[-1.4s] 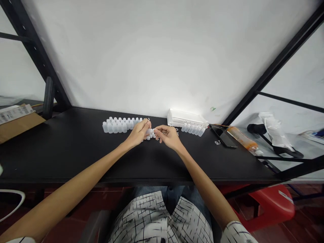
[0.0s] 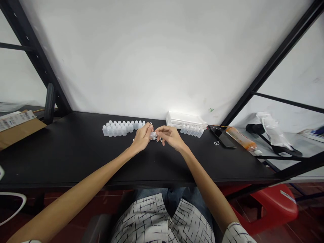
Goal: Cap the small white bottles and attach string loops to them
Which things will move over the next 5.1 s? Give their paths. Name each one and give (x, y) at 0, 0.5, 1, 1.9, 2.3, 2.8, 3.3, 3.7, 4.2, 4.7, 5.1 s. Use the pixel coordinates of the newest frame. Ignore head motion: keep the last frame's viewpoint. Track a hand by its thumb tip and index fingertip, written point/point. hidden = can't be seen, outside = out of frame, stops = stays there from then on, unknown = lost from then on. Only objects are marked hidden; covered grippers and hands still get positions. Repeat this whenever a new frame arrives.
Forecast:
small translucent white bottle: (152, 136) (152, 135) (152, 135) (155, 143) (155, 137) (154, 133) (154, 133) (154, 134) (154, 134) (154, 132) (155, 135)
small white bottle cap: (156, 135) (156, 134) (156, 134) (160, 144) (158, 135) (157, 131) stops
white string loop: (151, 124) (150, 124) (150, 124) (157, 132) (160, 130) (159, 128) stops
left hand: (153, 125)/(152, 133) (153, 126)/(151, 133) (153, 125)/(151, 133) (162, 134)/(156, 140) (160, 130)/(158, 135) (157, 128)/(157, 133) (157, 127)/(156, 133) (157, 128)/(156, 133) (157, 127)/(156, 133) (156, 127)/(156, 132) (156, 128)/(156, 130)
right hand: (155, 133)/(155, 133) (156, 135)/(155, 131) (154, 135)/(156, 136) (158, 131)/(156, 131) (163, 127)/(162, 129) (163, 127)/(161, 128) (162, 127)/(160, 128) (162, 126)/(160, 128) (161, 127)/(160, 128) (161, 128)/(159, 129) (158, 130)/(157, 131)

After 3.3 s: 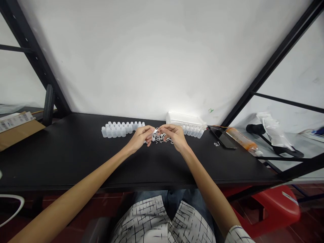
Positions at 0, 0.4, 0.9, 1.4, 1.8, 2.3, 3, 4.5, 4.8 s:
small translucent white bottle: (153, 134) (153, 135) (153, 135) (153, 133) (154, 136) (201, 130) (205, 135) (203, 133) (203, 133)
small white bottle cap: (155, 132) (155, 132) (155, 132) (155, 130) (155, 133) (204, 126) (207, 131) (205, 128) (204, 129)
white string loop: (157, 129) (157, 129) (157, 129) (157, 128) (156, 131) (205, 123) (208, 128) (206, 127) hidden
left hand: (157, 128)/(156, 134) (156, 129)/(155, 134) (156, 128)/(155, 134) (156, 128)/(155, 133) (156, 129)/(155, 131) (153, 126)/(156, 123) (152, 127)/(152, 128) (143, 122)/(140, 129) (143, 133)/(140, 135)
right hand: (161, 128)/(160, 129) (161, 127)/(160, 129) (161, 128)/(159, 129) (160, 129)/(158, 130) (157, 131)/(157, 132) (207, 117)/(205, 118) (209, 132)/(208, 130) (201, 136)/(205, 126) (204, 136)/(208, 127)

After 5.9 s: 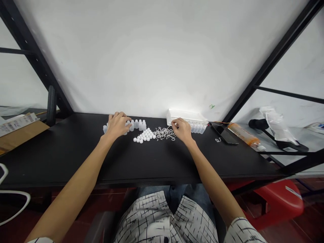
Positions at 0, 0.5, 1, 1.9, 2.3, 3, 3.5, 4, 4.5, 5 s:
small translucent white bottle: (128, 125) (131, 123) (133, 120) (154, 132) (154, 133) (154, 132) (154, 133) (154, 135) (154, 131) (152, 131)
white string loop: hidden (172, 129) (171, 127) (160, 129) (159, 129) stops
left hand: (131, 123)/(132, 122) (135, 120)/(134, 120) (137, 114)/(137, 114) (158, 134)/(159, 131) (158, 134)/(160, 132) (156, 129)/(156, 123) (156, 129)/(158, 126) (156, 131)/(158, 126) (156, 130)/(157, 132) (156, 133)/(157, 129)
right hand: (174, 124)/(171, 125) (176, 130)/(173, 131) (176, 128)/(175, 129) (159, 130)/(159, 129) (159, 133)/(159, 130) (158, 131)/(154, 129) (157, 133)/(152, 131) (156, 135)/(151, 136) (157, 131)/(153, 129) (156, 131)/(154, 130)

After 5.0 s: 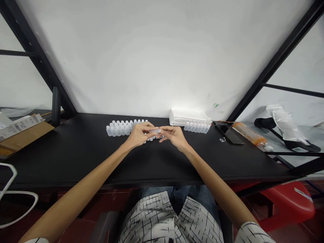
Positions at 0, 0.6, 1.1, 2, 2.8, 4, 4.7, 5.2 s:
white string loop: (160, 130) (160, 128) (161, 130) (162, 126) (154, 119) (150, 122) stops
left hand: (159, 133)/(160, 129) (159, 130)/(160, 128) (158, 134)/(160, 130) (158, 132)/(159, 130) (155, 123)/(154, 123) (155, 123)/(153, 131) (154, 127)/(154, 133) (154, 124)/(153, 131)
right hand: (160, 131)/(157, 130) (161, 131)/(159, 126) (160, 133)/(160, 131) (162, 128)/(160, 124) (159, 134)/(158, 135) (157, 133)/(156, 131) (157, 130)/(163, 140) (157, 135)/(157, 134)

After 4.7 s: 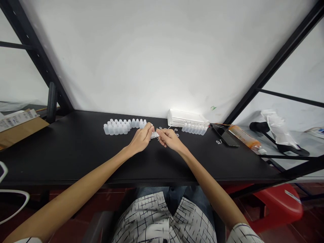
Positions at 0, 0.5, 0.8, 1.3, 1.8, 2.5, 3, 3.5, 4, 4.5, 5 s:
white string loop: (151, 124) (149, 122) (153, 126) (152, 126) (153, 125) (155, 125) (154, 125) (157, 128) (160, 130) (161, 124) (161, 123)
left hand: (153, 127)/(152, 133) (153, 124)/(152, 131) (155, 128)/(154, 134) (154, 127)/(154, 133) (154, 126)/(154, 133) (156, 126)/(155, 133) (155, 125)/(154, 132) (158, 129)/(155, 136) (159, 135)/(159, 136) (159, 125)/(155, 134) (159, 125)/(154, 134)
right hand: (156, 130)/(161, 140) (155, 135)/(156, 134) (157, 129)/(161, 143) (157, 137)/(158, 137) (157, 135)/(157, 134) (158, 130)/(160, 139) (157, 131)/(161, 139) (162, 127)/(162, 132) (161, 132)/(162, 132) (166, 125)/(164, 127) (166, 125)/(165, 127)

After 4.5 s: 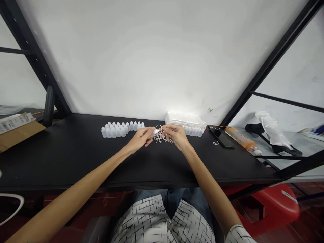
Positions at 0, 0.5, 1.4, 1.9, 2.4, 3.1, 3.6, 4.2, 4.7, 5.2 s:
small translucent white bottle: (153, 134) (153, 133) (154, 134) (155, 134) (214, 131) (205, 132) stops
white string loop: (158, 126) (159, 126) (157, 128) (158, 126) (219, 124) (208, 127) (208, 127) hidden hidden hidden
small white bottle cap: (156, 131) (157, 131) (156, 132) (158, 131) (217, 126) (207, 128) stops
left hand: (156, 127)/(152, 136) (156, 127)/(152, 136) (157, 129)/(152, 136) (157, 127)/(153, 137) (148, 123)/(149, 136) (149, 124)/(144, 141) (133, 120)/(134, 121) (139, 129)/(141, 125) (139, 127)/(142, 128) (136, 120)/(135, 118)
right hand: (163, 128)/(161, 129) (163, 127)/(162, 129) (159, 130)/(159, 132) (161, 129)/(162, 129) (221, 125)/(220, 122) (208, 129)/(207, 128) (209, 129)/(209, 127) (219, 135)/(222, 136) (222, 128)/(222, 126) (171, 125)/(167, 124)

